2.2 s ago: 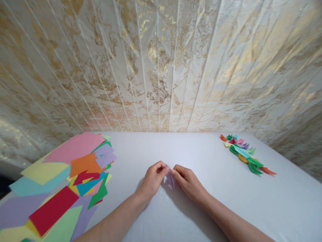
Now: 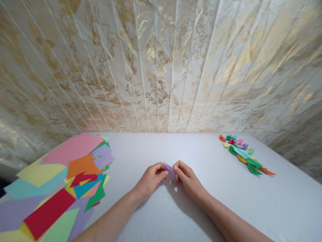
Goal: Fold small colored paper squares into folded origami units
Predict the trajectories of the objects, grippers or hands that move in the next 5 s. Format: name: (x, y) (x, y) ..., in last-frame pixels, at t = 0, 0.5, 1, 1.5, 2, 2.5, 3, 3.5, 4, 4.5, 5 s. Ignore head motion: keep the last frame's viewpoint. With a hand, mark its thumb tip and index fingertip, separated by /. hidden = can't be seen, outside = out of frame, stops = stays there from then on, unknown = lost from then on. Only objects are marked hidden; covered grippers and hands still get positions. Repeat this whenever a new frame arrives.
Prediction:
right hand: (173, 166)/(175, 175) (172, 167)/(172, 173) (171, 171)/(170, 172) (169, 174)/(171, 172) (171, 172)/(174, 172) (171, 172)/(173, 174) (172, 169)/(174, 173) (173, 171)/(172, 174) (173, 172)/(171, 167) (175, 175)/(171, 169) (175, 174)/(172, 169)

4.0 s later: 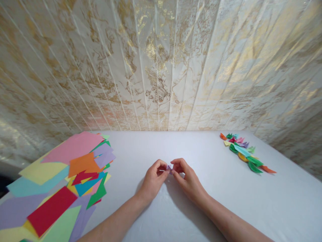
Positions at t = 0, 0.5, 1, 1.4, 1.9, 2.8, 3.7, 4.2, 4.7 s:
small lavender folded paper: (169, 169) (169, 169) (170, 169) (171, 171) (171, 168) (170, 174) (168, 177) (169, 170) (167, 167)
left hand: (170, 170)/(168, 171) (167, 173)/(171, 173) (166, 173)/(171, 173) (165, 174)/(170, 174) (169, 169)/(169, 172) (171, 171)/(168, 172) (170, 167)/(165, 175) (171, 167)/(165, 175) (167, 163)/(164, 170)
right hand: (173, 171)/(172, 166) (175, 173)/(171, 167) (176, 173)/(173, 168) (177, 174)/(174, 174) (172, 171)/(174, 175) (169, 175)/(174, 181) (167, 177)/(173, 184) (169, 170)/(174, 181) (170, 169)/(173, 183)

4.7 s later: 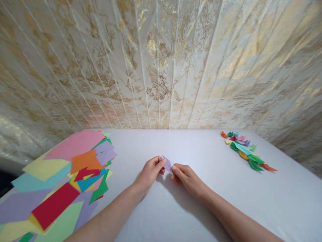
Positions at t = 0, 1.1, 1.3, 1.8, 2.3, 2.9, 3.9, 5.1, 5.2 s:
small lavender folded paper: (168, 165) (169, 171) (172, 170) (172, 168) (172, 169) (171, 168) (169, 165) stops
left hand: (168, 160)/(165, 167) (171, 164)/(168, 174) (171, 166)/(168, 174) (174, 171)/(170, 176) (172, 167)/(167, 175) (171, 164)/(168, 172) (168, 163)/(167, 169) (174, 168)/(172, 175) (176, 169)/(172, 176)
right hand: (171, 167)/(174, 180) (172, 171)/(172, 172) (171, 167)/(174, 171) (172, 166)/(176, 169) (174, 163)/(176, 172) (174, 165)/(175, 171) (181, 166)/(173, 162) (173, 166)/(176, 168) (173, 165)/(175, 166)

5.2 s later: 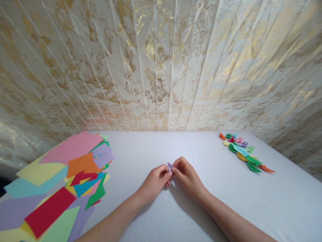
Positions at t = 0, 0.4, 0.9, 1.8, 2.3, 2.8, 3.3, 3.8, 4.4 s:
left hand: (174, 172)/(171, 179) (172, 170)/(170, 178) (172, 170)/(168, 178) (171, 170)/(166, 178) (171, 170)/(168, 171) (170, 169)/(169, 173) (167, 170)/(168, 176) (169, 171)/(170, 176) (170, 171)/(170, 177)
right hand: (171, 168)/(174, 168) (171, 168)/(171, 171) (174, 169)/(170, 168) (172, 167)/(174, 176) (172, 170)/(173, 175) (173, 170)/(169, 170) (171, 172)/(168, 170) stops

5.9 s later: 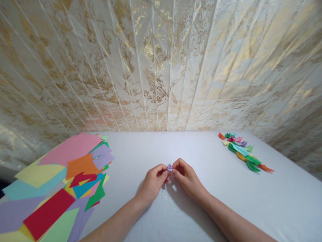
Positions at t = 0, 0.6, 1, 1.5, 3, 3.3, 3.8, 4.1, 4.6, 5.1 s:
left hand: (172, 170)/(171, 175) (173, 169)/(171, 175) (173, 170)/(172, 174) (173, 172)/(172, 175) (168, 171)/(167, 169) (166, 176)/(170, 175) (166, 175)/(170, 177) (166, 174)/(169, 176) (165, 174)/(171, 174) (169, 169)/(168, 177)

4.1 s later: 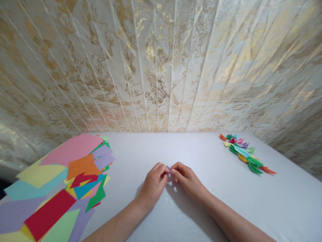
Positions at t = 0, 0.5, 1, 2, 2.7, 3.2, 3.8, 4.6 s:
left hand: (166, 175)/(170, 178) (166, 175)/(172, 176) (170, 171)/(169, 178) (170, 169)/(168, 174) (170, 169)/(167, 174) (170, 170)/(167, 174) stops

